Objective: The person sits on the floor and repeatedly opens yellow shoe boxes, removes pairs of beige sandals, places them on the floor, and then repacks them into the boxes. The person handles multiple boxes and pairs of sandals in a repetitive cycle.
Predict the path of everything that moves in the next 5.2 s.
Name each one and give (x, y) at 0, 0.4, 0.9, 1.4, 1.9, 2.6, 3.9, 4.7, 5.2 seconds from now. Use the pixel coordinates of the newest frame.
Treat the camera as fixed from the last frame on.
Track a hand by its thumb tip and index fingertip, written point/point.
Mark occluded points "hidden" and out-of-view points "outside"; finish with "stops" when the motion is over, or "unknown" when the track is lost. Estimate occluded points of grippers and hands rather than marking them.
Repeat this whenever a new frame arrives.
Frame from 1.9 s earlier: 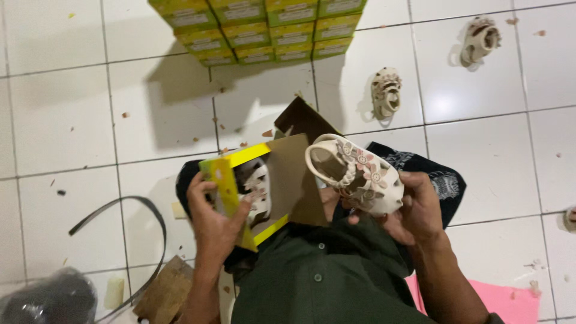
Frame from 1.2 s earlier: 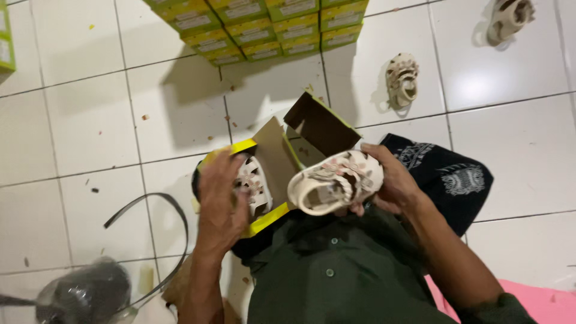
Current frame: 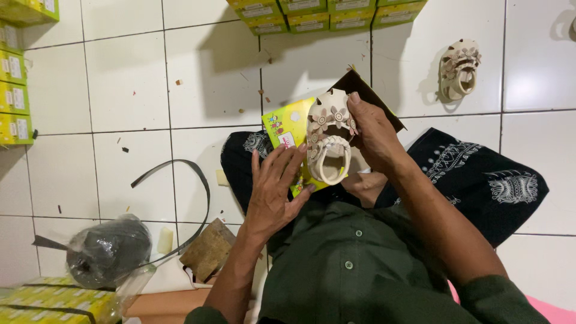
yellow-green shoe box: (292, 140) (297, 147) (294, 160) (271, 178) (265, 196) (258, 177) (269, 182) (286, 213) (287, 213)
beige flower sandal: (330, 137) (347, 126) (383, 190) (389, 201) (391, 192) (288, 181) (256, 178) (285, 215) (285, 215)
left hand: (312, 191)/(303, 147) (307, 174)/(289, 139) (294, 145)/(266, 105) (253, 169)/(237, 125) (259, 188)/(246, 142) (252, 183)/(207, 154) (226, 175)/(227, 169) (266, 228)/(268, 190) (253, 217)/(265, 198)
right hand: (357, 95)/(338, 114) (383, 95)/(358, 107) (427, 195)/(408, 173) (423, 207)/(391, 190) (425, 185)/(390, 186) (297, 221)/(304, 178) (259, 210)/(248, 188) (331, 196)/(321, 167) (324, 198)/(311, 174)

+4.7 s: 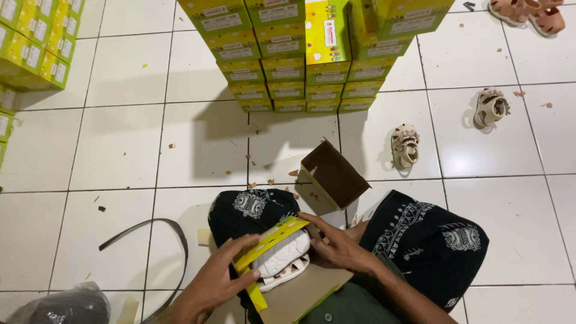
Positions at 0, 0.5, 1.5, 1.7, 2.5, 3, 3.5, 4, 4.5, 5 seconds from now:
yellow-green shoe box: (275, 261) (276, 261) (276, 258) (273, 258) (282, 261) (282, 262) (280, 265) (279, 267) (174, 163) (188, 170)
yellow-green shoe box: (275, 11) (275, 11) (275, 11) (275, 11) (275, 11) (275, 11) (275, 11) (275, 11) (275, 11) outside
left hand: (258, 274)/(259, 237) (242, 265)/(254, 248) (251, 264)/(261, 251) (249, 259)/(258, 246) (267, 269)/(270, 255) (261, 257)/(263, 247) (258, 253)/(260, 248) (266, 269)/(253, 247) (159, 177)/(160, 176) (173, 184)/(162, 186)
right hand: (314, 244)/(304, 218) (310, 244)/(297, 224) (306, 261)/(302, 255) (321, 292)/(302, 286) (301, 247)/(293, 239) (297, 239)/(291, 233) (291, 239)/(289, 233) (289, 238)/(286, 225) outside outside

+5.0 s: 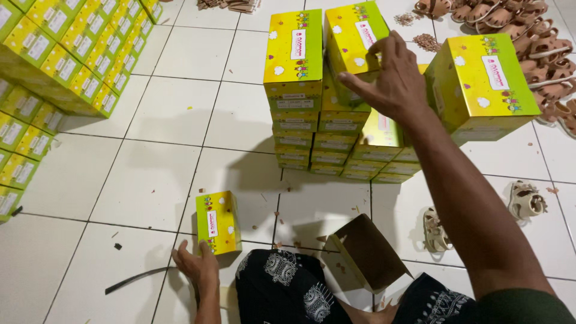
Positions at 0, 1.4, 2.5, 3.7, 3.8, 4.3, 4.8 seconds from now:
yellow-green shoe box: (358, 45) outside outside stops
yellow-green shoe box: (344, 112) (385, 114) (318, 289) (298, 298) (294, 299) (291, 301) (291, 304)
beige flower sandal: hidden hidden (337, 290) (296, 290) (308, 299) (365, 291) (371, 298)
left hand: (201, 236)/(187, 235) (394, 142)/(375, 104) (297, 280)/(309, 255) (282, 302)/(257, 274) (280, 301)/(254, 274) (276, 301)/(252, 276) (276, 305)/(252, 279)
right hand: (346, 83)/(379, 56) (547, 323)/(564, 320) (383, 296)/(378, 264) (313, 314)/(312, 284) (338, 319)/(329, 291) (397, 297)/(357, 288) (400, 302)/(357, 297)

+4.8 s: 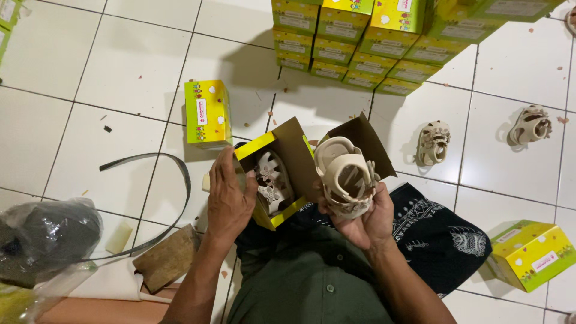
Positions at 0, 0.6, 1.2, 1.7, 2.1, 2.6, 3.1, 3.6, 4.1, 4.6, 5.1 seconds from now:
yellow-green shoe box: (268, 180) (268, 180) (267, 177) (269, 178) (246, 183) (257, 189) (267, 234) (272, 231) (271, 242) (282, 232) (285, 237)
beige flower sandal: (345, 177) (349, 180) (333, 183) (282, 184) (246, 185) (285, 234) (285, 234) (285, 234) (285, 234) (285, 234) hidden
left hand: (251, 174)/(229, 147) (251, 174)/(229, 146) (252, 171)/(234, 141) (250, 174)/(233, 146) (232, 181)/(213, 152) (225, 180)/(223, 153) (237, 221)/(252, 203) (239, 221)/(259, 204) (244, 227)/(251, 211) (259, 229)/(268, 213) (268, 228)/(275, 217)
right hand: (370, 176)/(330, 169) (375, 175)/(333, 170) (380, 156)/(349, 165) (287, 210)/(297, 180) (252, 217)/(249, 189) (274, 270)/(268, 248) (294, 236)/(287, 206) (304, 226)/(292, 204) (303, 214)/(296, 207) (310, 252)/(302, 233) (302, 219)/(298, 211)

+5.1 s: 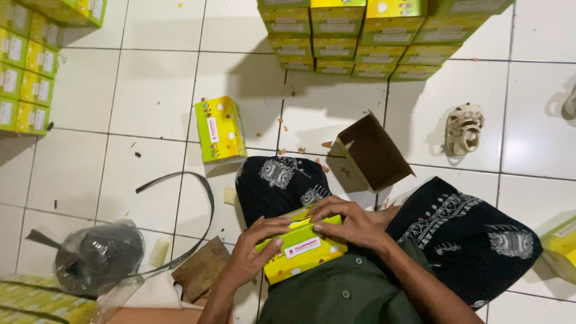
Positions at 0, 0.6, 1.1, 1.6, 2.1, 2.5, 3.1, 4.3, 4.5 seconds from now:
yellow-green shoe box: (301, 247) (297, 243) (283, 233) (215, 118) (211, 115) stops
yellow-green shoe box: outside outside outside outside outside outside outside (232, 47) (232, 47)
left hand: (281, 240)/(288, 228) (274, 226)/(277, 218) (268, 225)/(270, 200) (205, 126)/(199, 117) (271, 133)/(266, 110) (336, 226)/(322, 207) outside outside outside
right hand: (316, 227)/(312, 219) (304, 216)/(305, 210) (335, 219)/(334, 198) (501, 255)/(506, 243) (509, 277)/(522, 266) (502, 271)/(514, 255) (503, 242)/(527, 232) (516, 138)/(564, 119) (506, 158)/(562, 136)

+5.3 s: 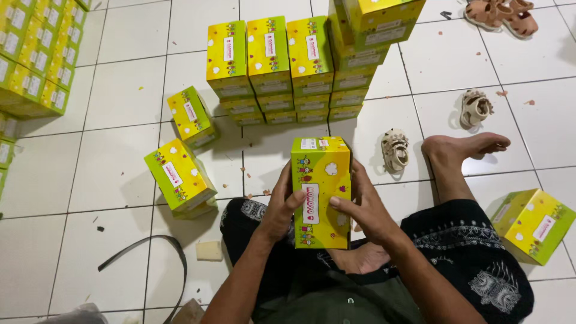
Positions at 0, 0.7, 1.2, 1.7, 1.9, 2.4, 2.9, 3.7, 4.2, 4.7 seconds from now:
yellow-green shoe box: (321, 193) (284, 207) (276, 221) (268, 223) (269, 225) (262, 225) (260, 227) (267, 225) (273, 222) (275, 223)
beige flower sandal: hidden (293, 206) (275, 219) (308, 224) (353, 191) (373, 191) (363, 192) (333, 205) (273, 219) (261, 219)
left hand: (303, 198)/(302, 163) (261, 194)/(259, 174) (270, 207)/(239, 186) (255, 212)/(227, 196) (256, 212)/(227, 197) (254, 213)/(227, 197) (254, 212)/(228, 196) (255, 210)/(231, 197) (257, 212)/(232, 199) (260, 224)/(238, 191)
right hand: (331, 203)/(342, 158) (342, 215)/(340, 199) (278, 246)/(277, 207) (346, 224)/(324, 207) (384, 200)/(350, 186) (404, 202)/(373, 182) (395, 204)/(362, 187) (365, 210)/(340, 196) (275, 238)/(283, 214) (283, 263)/(272, 237)

